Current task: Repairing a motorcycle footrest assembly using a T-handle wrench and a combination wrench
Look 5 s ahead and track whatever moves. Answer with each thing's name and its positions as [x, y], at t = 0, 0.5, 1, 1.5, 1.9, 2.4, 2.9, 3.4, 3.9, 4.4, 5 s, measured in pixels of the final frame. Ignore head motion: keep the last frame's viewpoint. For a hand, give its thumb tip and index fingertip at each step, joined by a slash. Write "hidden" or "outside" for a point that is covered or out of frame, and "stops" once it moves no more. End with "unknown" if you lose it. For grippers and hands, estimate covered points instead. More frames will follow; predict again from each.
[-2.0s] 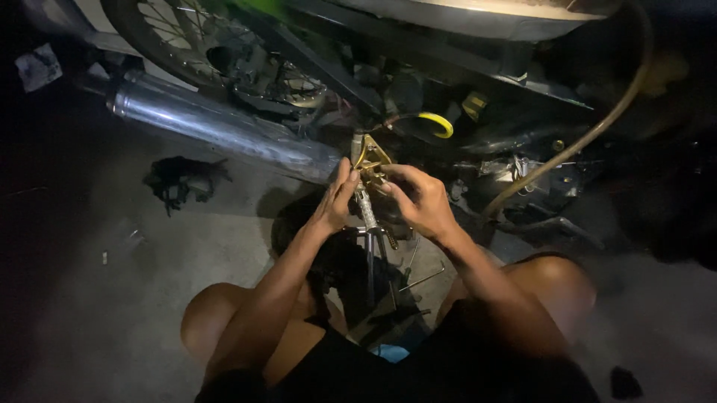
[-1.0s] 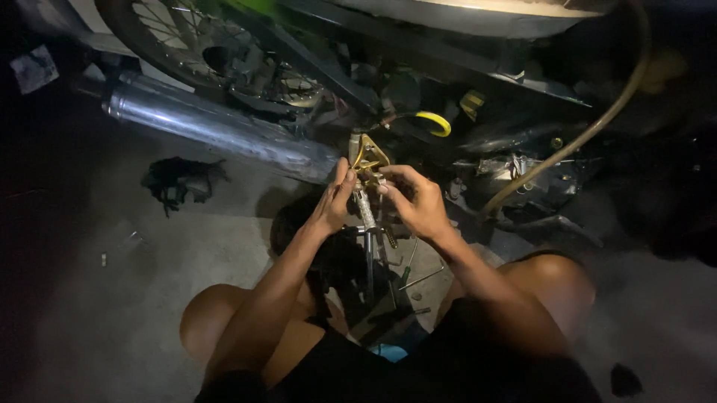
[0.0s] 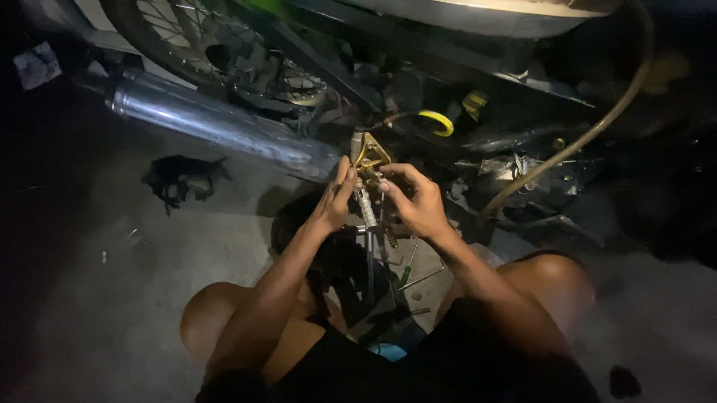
silver L-shaped socket wrench: [383, 182] [441, 192] [386, 183] [419, 197] [447, 209] [382, 184] [447, 164] [381, 187] [446, 167] [379, 185] [448, 172]
right hand: [384, 187]/[378, 170] [381, 183]/[370, 177] [390, 186]/[382, 170] [372, 183]/[376, 172] [389, 183]/[380, 173] [381, 189]/[380, 171] [403, 200]/[380, 173] [376, 195]/[378, 175] [393, 192]/[378, 178] [379, 192]/[379, 174] [395, 195]/[379, 177]

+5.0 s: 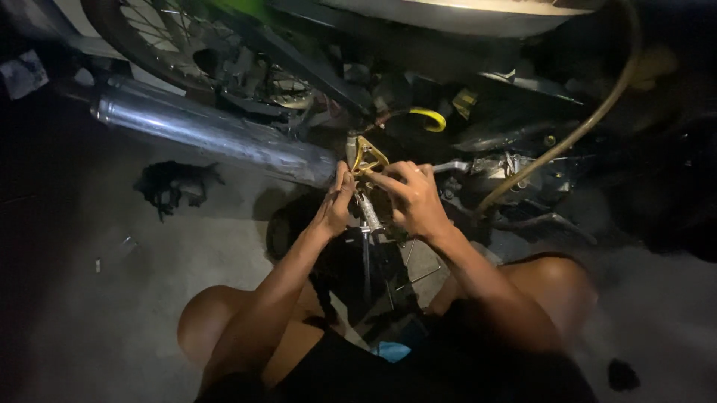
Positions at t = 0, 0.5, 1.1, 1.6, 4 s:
silver L-shaped socket wrench: [441, 168] [371, 186] [443, 160] [370, 184] [447, 208]
left hand: [358, 172]/[355, 157] [355, 170]/[348, 158] [358, 173]/[357, 162] [355, 170]/[354, 159] [324, 174]/[343, 158]
right hand: [390, 193]/[372, 175] [368, 191]/[371, 173] [390, 186]/[374, 174] [368, 191]/[372, 174] [380, 183]/[379, 174]

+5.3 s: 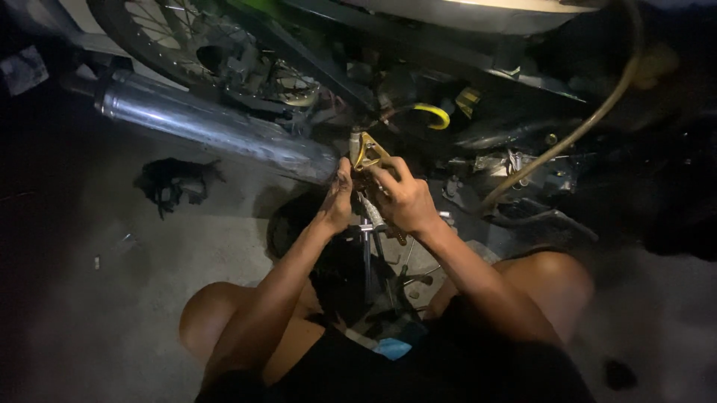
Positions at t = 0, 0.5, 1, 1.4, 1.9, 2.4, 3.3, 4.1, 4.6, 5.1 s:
gold footrest assembly: [367, 166] [369, 167] [369, 168] [368, 170] [366, 174] [354, 175] [361, 171] [458, 188] stops
silver L-shaped socket wrench: [441, 214] [441, 206] [441, 211] [405, 183] [410, 221] [407, 252] hidden hidden [389, 259] [389, 259]
long dark T-handle wrench: hidden hidden hidden hidden hidden hidden hidden [573, 286] [573, 286] [524, 259]
dark combination wrench: hidden hidden hidden hidden hidden hidden hidden [504, 274] [556, 230] [554, 227]
left hand: [342, 171]/[360, 162] [350, 171]/[358, 150] [355, 161]/[356, 146] [351, 160]/[350, 146] [350, 171]/[347, 153] [339, 172]/[349, 169] [361, 159]/[346, 154] [372, 174]/[363, 150] [567, 229]/[569, 210] [563, 225]/[562, 210]
right hand: [376, 184]/[368, 169] [379, 184]/[371, 172] [374, 180]/[373, 171] [386, 179]/[387, 173] [405, 231]/[400, 216] [419, 259]/[420, 254] [393, 250]/[399, 248] [488, 264]/[508, 256] [484, 267]/[490, 264] [485, 276]/[485, 278]

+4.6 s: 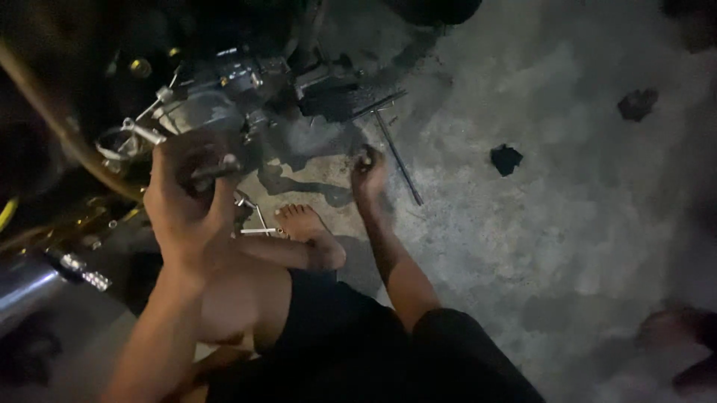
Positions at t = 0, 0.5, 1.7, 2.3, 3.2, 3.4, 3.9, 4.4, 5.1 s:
gold footrest assembly: [73, 237] [73, 237] [111, 194] [133, 201] [107, 219] [100, 219] [120, 203] [130, 193] [151, 175]
long dark T-handle wrench: [394, 151] [386, 131] outside outside [12, 352] outside outside outside outside
dark combination wrench: [213, 174] [222, 164] [84, 263] hidden hidden hidden hidden [97, 258] [118, 240]
left hand: [230, 158]/[207, 138] [235, 149]/[212, 138] [96, 216]/[98, 209] [81, 211]/[111, 195] [46, 224]/[79, 210] [62, 219]/[70, 211] [97, 204]/[96, 204] [119, 196]/[109, 201] [139, 177]/[122, 178]
right hand: [363, 165]/[368, 156] [395, 157]/[399, 157] outside [63, 358]/[84, 340] [166, 242]/[149, 240] [98, 262]/[90, 239] [85, 322]/[75, 292] [202, 358]/[183, 334] [115, 384]/[109, 336]

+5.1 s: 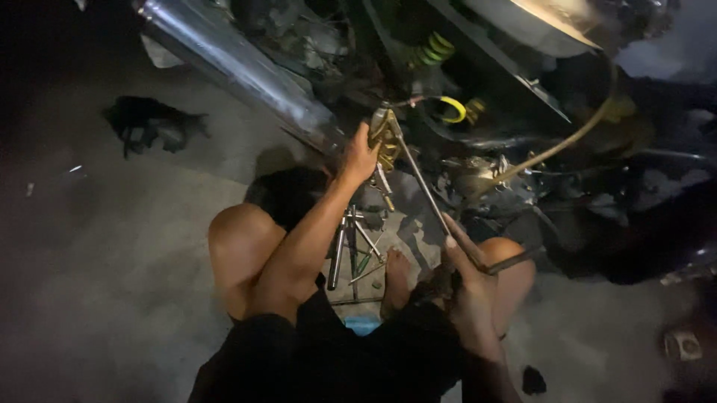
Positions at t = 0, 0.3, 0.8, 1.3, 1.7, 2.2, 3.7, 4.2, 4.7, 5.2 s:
gold footrest assembly: [385, 147] [386, 144] [385, 142] [379, 141] [373, 148] [379, 147] [377, 151] [377, 155] [362, 137] [358, 133]
long dark T-handle wrench: [434, 201] [441, 201] [443, 201] [417, 229] [408, 213] [404, 212] hidden [406, 195] stops
left hand: [381, 140]/[371, 131] [378, 141]/[372, 127] [379, 137]/[368, 118] [385, 131]/[365, 137] [377, 133]/[355, 143] [379, 133]/[361, 148] [370, 141]/[363, 135] [371, 135]/[368, 135] [364, 136]/[358, 133] [354, 143]/[344, 117]
right hand: [457, 241]/[450, 215] [444, 232]/[461, 243] [464, 275]/[462, 219] [425, 253]/[426, 237] [419, 240]/[419, 239] [399, 239]/[401, 242] [396, 200]/[398, 195] [390, 209]/[393, 200] [381, 130]/[390, 119] [379, 109]/[377, 100]

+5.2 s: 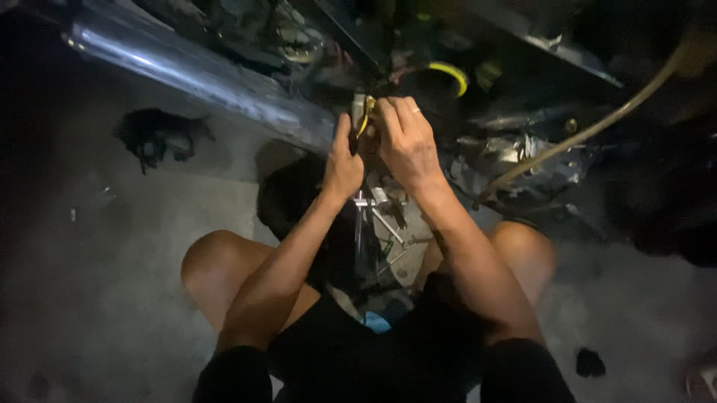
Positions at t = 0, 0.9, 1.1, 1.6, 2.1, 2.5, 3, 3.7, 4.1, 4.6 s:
gold footrest assembly: [365, 129] [362, 140] [377, 144] stops
silver L-shaped socket wrench: [388, 226] [388, 226] [388, 226] [388, 226] [383, 231] [394, 237] [529, 165] [588, 196] [609, 158] [607, 143]
left hand: [361, 142]/[347, 113] [364, 123]/[338, 110] [374, 133]/[348, 119] [370, 144]/[350, 126] [372, 139]/[354, 119] [374, 126]/[360, 145] [370, 118]/[361, 141] [376, 120]/[363, 140] stops
right hand: [378, 109]/[374, 99] [405, 248]/[403, 217] [413, 261]/[412, 220] [403, 232]/[403, 226] [393, 241]/[398, 242] [413, 223]/[413, 222] [443, 165]/[431, 152] [450, 172]/[454, 162] [447, 174]/[452, 166] [461, 168]/[466, 154]

